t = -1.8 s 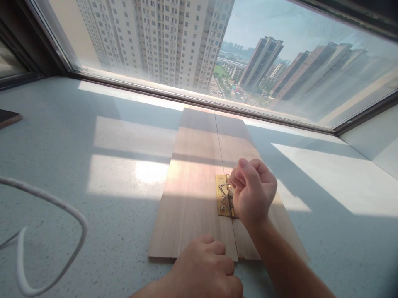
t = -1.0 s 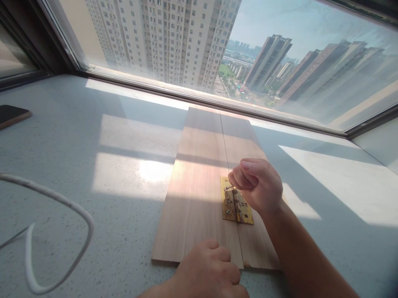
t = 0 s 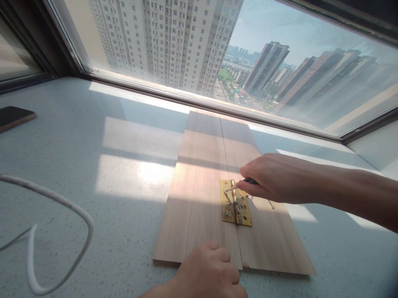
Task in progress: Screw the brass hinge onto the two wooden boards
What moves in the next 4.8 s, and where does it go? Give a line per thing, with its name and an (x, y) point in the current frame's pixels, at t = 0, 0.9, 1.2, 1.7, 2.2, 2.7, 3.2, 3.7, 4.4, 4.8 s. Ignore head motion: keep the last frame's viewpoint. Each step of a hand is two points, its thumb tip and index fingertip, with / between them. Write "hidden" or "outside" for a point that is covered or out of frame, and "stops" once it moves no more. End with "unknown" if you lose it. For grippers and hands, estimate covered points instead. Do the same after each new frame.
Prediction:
small black-handled screwdriver: (245, 182) (241, 185) (240, 182) (242, 183) (238, 173) (235, 185) (241, 188) (242, 176) (243, 177) (242, 180)
left hand: (244, 288)/(223, 295) outside/(222, 295) outside/(223, 296) (249, 289)/(223, 297) outside/(223, 297) outside/(224, 297) outside/(224, 295) outside/(224, 294) outside/(223, 295) outside/(222, 296)
right hand: (237, 184)/(261, 186) (236, 189)/(257, 186) (228, 174)/(262, 185) (234, 186)/(257, 186) (232, 173)/(238, 178) (241, 173)/(243, 174) (251, 168)/(249, 185) (232, 164)/(254, 184) (232, 175)/(260, 182) (233, 179)/(259, 187)

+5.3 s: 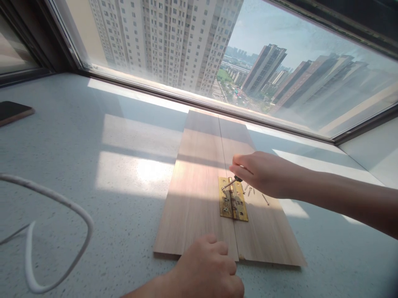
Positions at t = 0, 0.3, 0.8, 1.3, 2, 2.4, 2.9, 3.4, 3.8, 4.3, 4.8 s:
small black-handled screwdriver: (238, 178) (232, 185) (239, 177) (228, 176) (232, 176) (240, 179) (236, 175) (236, 179) (233, 182) (229, 184) (232, 182)
left hand: outside/(219, 285) outside/(221, 286) (249, 296)/(222, 285) (249, 295)/(221, 285) outside/(221, 284) (246, 286)/(220, 285) (239, 278)/(219, 285) outside/(220, 285) outside/(221, 286) (246, 296)/(220, 286) outside/(222, 288)
right hand: (230, 167)/(245, 177) (236, 184)/(244, 188) (239, 165)/(243, 162) (222, 150)/(237, 172) (229, 154)/(241, 174) (232, 174)/(256, 178) (232, 172)/(248, 179) (236, 182)/(259, 183) (233, 182)/(250, 186) (247, 185)/(254, 191) (233, 177)/(246, 184)

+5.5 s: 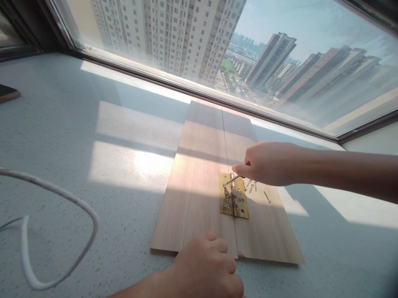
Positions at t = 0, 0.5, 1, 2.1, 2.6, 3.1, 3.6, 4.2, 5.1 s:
small black-handled screwdriver: (238, 176) (240, 178) (237, 178) (231, 181) (235, 179) (239, 178) (247, 168) (244, 176) (239, 174)
silver screw: (226, 189) (225, 189) (226, 190) (225, 189) (227, 190) (228, 190) (231, 191) (235, 193) (237, 194)
left hand: outside/(220, 285) outside/(220, 284) outside/(218, 284) outside/(217, 284) outside/(218, 284) outside/(223, 290) (251, 173)/(262, 160) (249, 178)/(250, 173) (238, 179)/(232, 179)
right hand: (234, 166)/(259, 176) (246, 180)/(251, 178) (239, 178)/(250, 186) (243, 179)/(248, 184) (249, 181)/(252, 194) (229, 159)/(233, 171) (255, 138)/(233, 125) (324, 195)/(313, 197) (305, 192)/(300, 196)

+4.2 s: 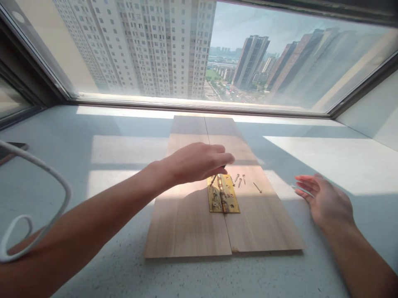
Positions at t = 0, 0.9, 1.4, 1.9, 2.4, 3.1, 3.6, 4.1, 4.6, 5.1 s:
small black-handled screwdriver: (218, 171) (211, 171) (216, 167) (212, 164) (194, 147) (175, 146) (170, 143) (194, 164) (204, 178) (207, 184)
silver screw: (212, 189) (215, 189) (214, 190) (213, 188) (211, 186) (193, 189) (177, 206) (217, 192) (251, 180) (251, 180)
left hand: (222, 172)/(223, 168) (212, 175)/(207, 176) (228, 168)/(228, 167) (234, 166)/(200, 169) (201, 142)/(186, 155) (179, 138)/(169, 152) (173, 136)/(165, 150) (204, 162)/(197, 166) (215, 180)/(207, 182) (218, 189)/(208, 189)
right hand: (309, 174)/(302, 178) (290, 174)/(288, 180) (257, 180)/(257, 179) (210, 182)/(218, 189) (214, 184)/(210, 185) (204, 181)/(212, 182) (183, 208)/(184, 208) (250, 180)/(251, 181) (313, 168)/(304, 152) (285, 167)/(279, 169)

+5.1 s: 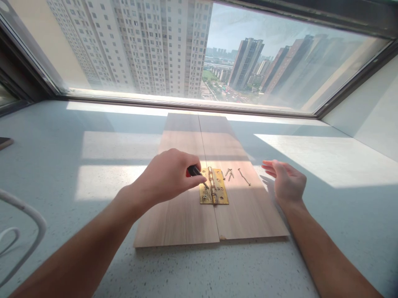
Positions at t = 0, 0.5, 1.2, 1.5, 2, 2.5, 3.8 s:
small black-handled screwdriver: (198, 175) (200, 177) (204, 182) hidden hidden hidden hidden
left hand: (207, 179)/(199, 180) (209, 183)/(197, 183) (212, 189)/(196, 189) (226, 199)/(202, 193) (197, 177)/(192, 190) (205, 186)/(197, 190) (202, 187)/(198, 194)
right hand: (273, 161)/(267, 163) (273, 159)/(263, 165) (269, 159)/(261, 166) (268, 160)/(260, 167) (265, 161)/(259, 167) (265, 162)/(260, 168) (262, 163)/(259, 168)

